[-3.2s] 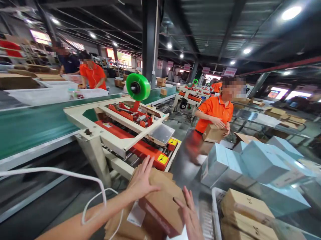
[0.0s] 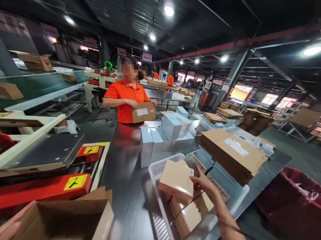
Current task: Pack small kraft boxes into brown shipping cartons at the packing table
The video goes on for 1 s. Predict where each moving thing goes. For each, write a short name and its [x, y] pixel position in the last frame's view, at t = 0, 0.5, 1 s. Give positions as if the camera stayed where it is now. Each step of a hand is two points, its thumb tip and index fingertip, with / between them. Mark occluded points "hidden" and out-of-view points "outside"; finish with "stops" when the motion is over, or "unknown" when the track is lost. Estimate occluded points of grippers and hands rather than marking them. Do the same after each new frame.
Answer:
small kraft box: [177, 180] [169, 180] [129, 174]
right hand: [190, 176]/[197, 167] [176, 191]/[179, 183] [137, 195]/[144, 176]

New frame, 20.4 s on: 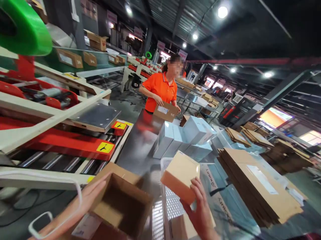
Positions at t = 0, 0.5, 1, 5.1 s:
brown shipping carton: [118, 210] [105, 226] [118, 226] hidden
small kraft box: [181, 176] [118, 202] [125, 215] hidden
left hand: [106, 180]/[112, 175] [107, 181]/[113, 182] [120, 210]/[124, 208] unknown
right hand: [186, 197]/[190, 185] [117, 213]/[133, 170] [152, 207]/[158, 188] unknown

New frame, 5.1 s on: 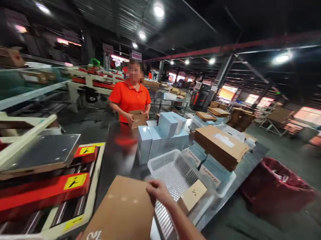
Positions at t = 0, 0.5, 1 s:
small kraft box: [193, 196] [187, 203] [164, 183]

